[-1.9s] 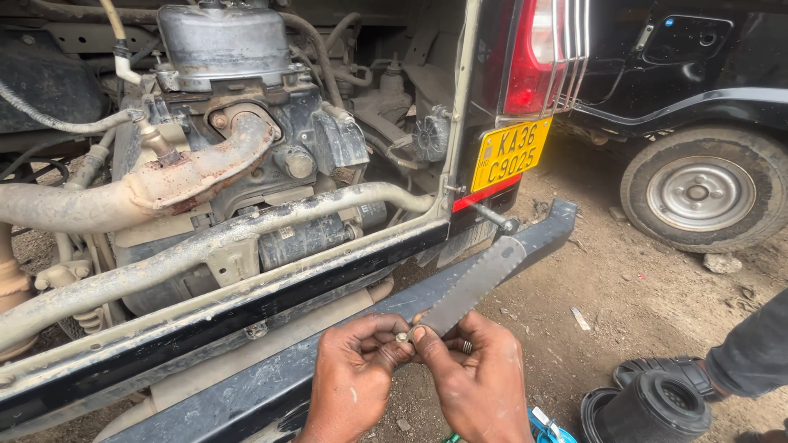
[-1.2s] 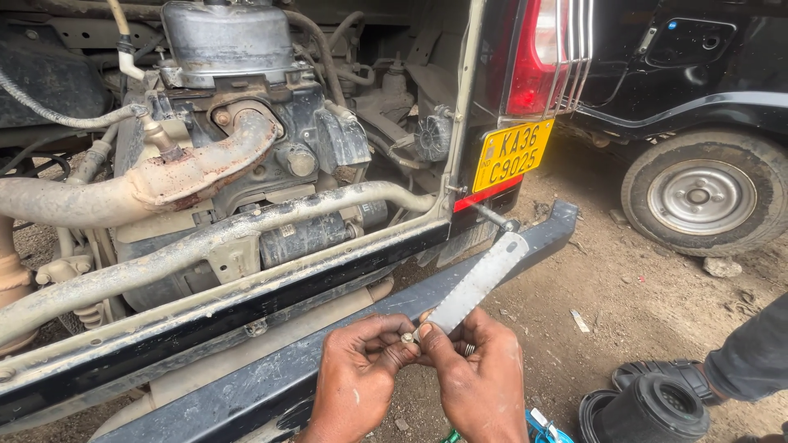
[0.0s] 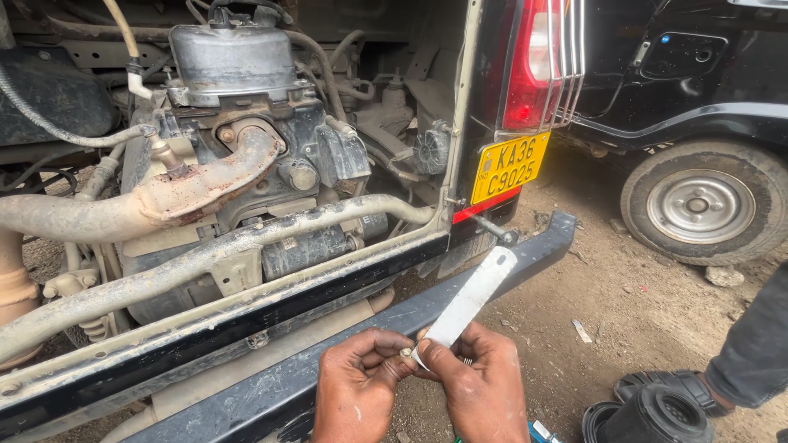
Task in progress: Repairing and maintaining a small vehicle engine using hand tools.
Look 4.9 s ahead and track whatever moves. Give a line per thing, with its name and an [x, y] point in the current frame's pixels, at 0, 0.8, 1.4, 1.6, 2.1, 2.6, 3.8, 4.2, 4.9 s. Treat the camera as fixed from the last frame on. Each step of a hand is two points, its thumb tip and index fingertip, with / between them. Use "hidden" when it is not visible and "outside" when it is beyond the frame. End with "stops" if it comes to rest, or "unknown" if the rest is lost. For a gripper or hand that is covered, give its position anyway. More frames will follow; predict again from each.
left hand: [408, 361]/[412, 343] [410, 356]/[410, 337] [415, 364]/[417, 350] [404, 369]/[410, 353] [407, 369]/[409, 357] [404, 366]/[403, 356] [400, 371]/[391, 362] [402, 370]/[401, 359] [404, 360]/[410, 346]

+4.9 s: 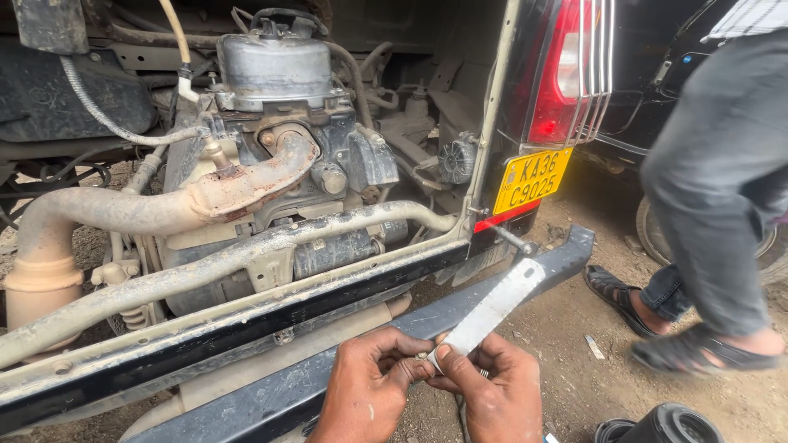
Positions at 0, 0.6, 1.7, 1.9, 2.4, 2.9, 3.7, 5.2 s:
flat serrated hacksaw blade: [489, 313] [486, 304] [484, 305] [490, 312] [589, 322] [510, 275] [360, 182] [361, 174]
small metal bolt: [422, 357] [418, 355] [421, 355] [432, 366] [439, 368] [297, 163] [186, 85] [200, 102]
left hand: [422, 365]/[428, 352] [419, 361]/[428, 346] [414, 353]/[429, 344] [425, 361]/[439, 349] [437, 373]/[437, 299] [305, 172]/[308, 150] [187, 77]/[189, 67] [209, 92]/[189, 62]
right hand: [441, 345]/[437, 339] [435, 348]/[433, 341] [436, 339]/[442, 335] [449, 348]/[453, 342] [512, 348]/[512, 358] [458, 286]/[466, 285] [340, 187]/[343, 194] [340, 178]/[345, 196]

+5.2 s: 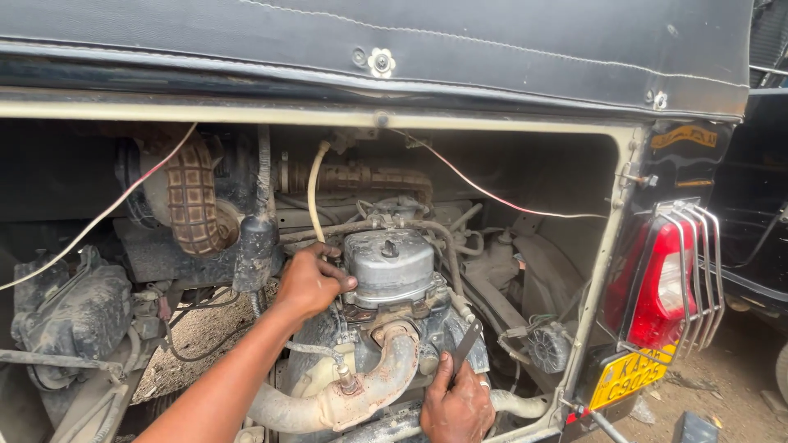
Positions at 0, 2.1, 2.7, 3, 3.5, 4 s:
flat serrated hacksaw blade: [463, 349] outside [442, 273] [438, 271] [443, 268] [435, 271]
left hand: [350, 285]/[336, 256] [337, 308]/[336, 292] [339, 310]/[332, 290] [332, 307]/[330, 293] [336, 313]/[329, 291] [332, 316]/[328, 287]
right hand: [445, 355]/[446, 366] outside [432, 289]/[444, 278] [431, 288]/[442, 273] [431, 293]/[432, 272] [431, 296]/[443, 264]

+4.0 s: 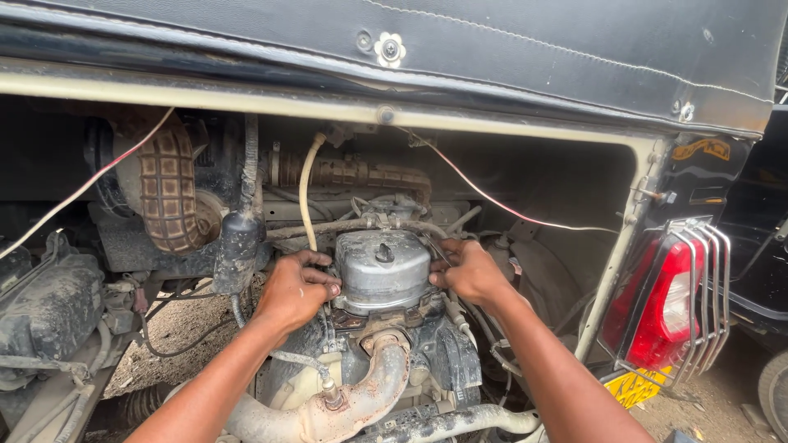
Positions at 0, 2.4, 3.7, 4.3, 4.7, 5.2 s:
flat serrated hacksaw blade: [440, 252] outside hidden hidden hidden hidden
steel ring spanner: hidden outside outside outside [443, 355] [439, 296]
long steel bolt: hidden hidden hidden outside [367, 329] [308, 243]
right hand: [434, 278]/[447, 245] outside outside outside [441, 307]/[426, 297] [384, 236]/[384, 244]

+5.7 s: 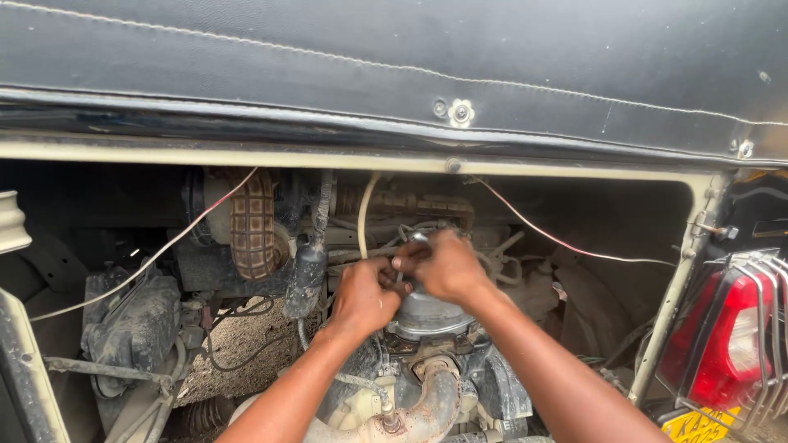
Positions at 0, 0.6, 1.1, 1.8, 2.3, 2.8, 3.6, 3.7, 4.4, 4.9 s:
steel ring spanner: [421, 240] [446, 301] [425, 242] [446, 313] [449, 318] [411, 255] [412, 258] [415, 262] [413, 266] [485, 305]
long steel bolt: [400, 276] [403, 281] [404, 292] [406, 308] [406, 308] [405, 309] [403, 310] [403, 310] hidden hidden
left hand: [407, 286]/[396, 281] [395, 291]/[397, 282] [403, 282]/[390, 262] [406, 303]/[395, 278] [401, 298]/[394, 291] [402, 304]/[398, 292] [401, 307]/[388, 290] [399, 307]/[387, 287] [394, 311]/[393, 293] [441, 259]/[438, 256]
right hand: [397, 263]/[410, 257] [404, 269]/[397, 263] [393, 266]/[414, 267] [394, 274]/[413, 269] [398, 271]/[412, 268] [387, 271]/[409, 266] [393, 277]/[408, 265] [402, 277]/[407, 265] [398, 272]/[403, 268] [450, 241]/[460, 235]

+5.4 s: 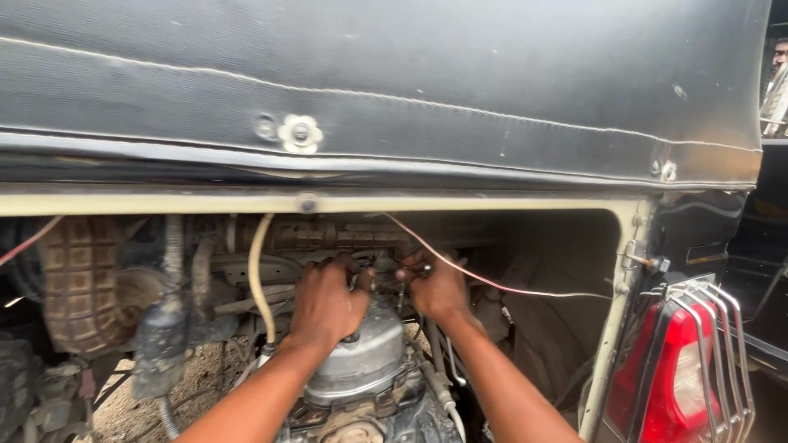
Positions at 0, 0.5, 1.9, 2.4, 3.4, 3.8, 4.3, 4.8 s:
steel ring spanner: [443, 332] [431, 333] [425, 329] [425, 338] [422, 340] [421, 342] [425, 357] [421, 352]
left hand: [370, 272]/[352, 271] [370, 274]/[357, 283] [358, 273]/[347, 279] [361, 275]/[347, 283] [359, 275]/[346, 289] [356, 278]/[344, 290] [355, 279]/[345, 296] [356, 282]/[345, 299]
right hand: [401, 274]/[410, 266] [390, 278]/[388, 274] [379, 273]/[392, 271] [373, 283]/[391, 278] [368, 283]/[384, 277] [372, 285]/[383, 278] [367, 288]/[384, 280] [368, 288]/[385, 284]

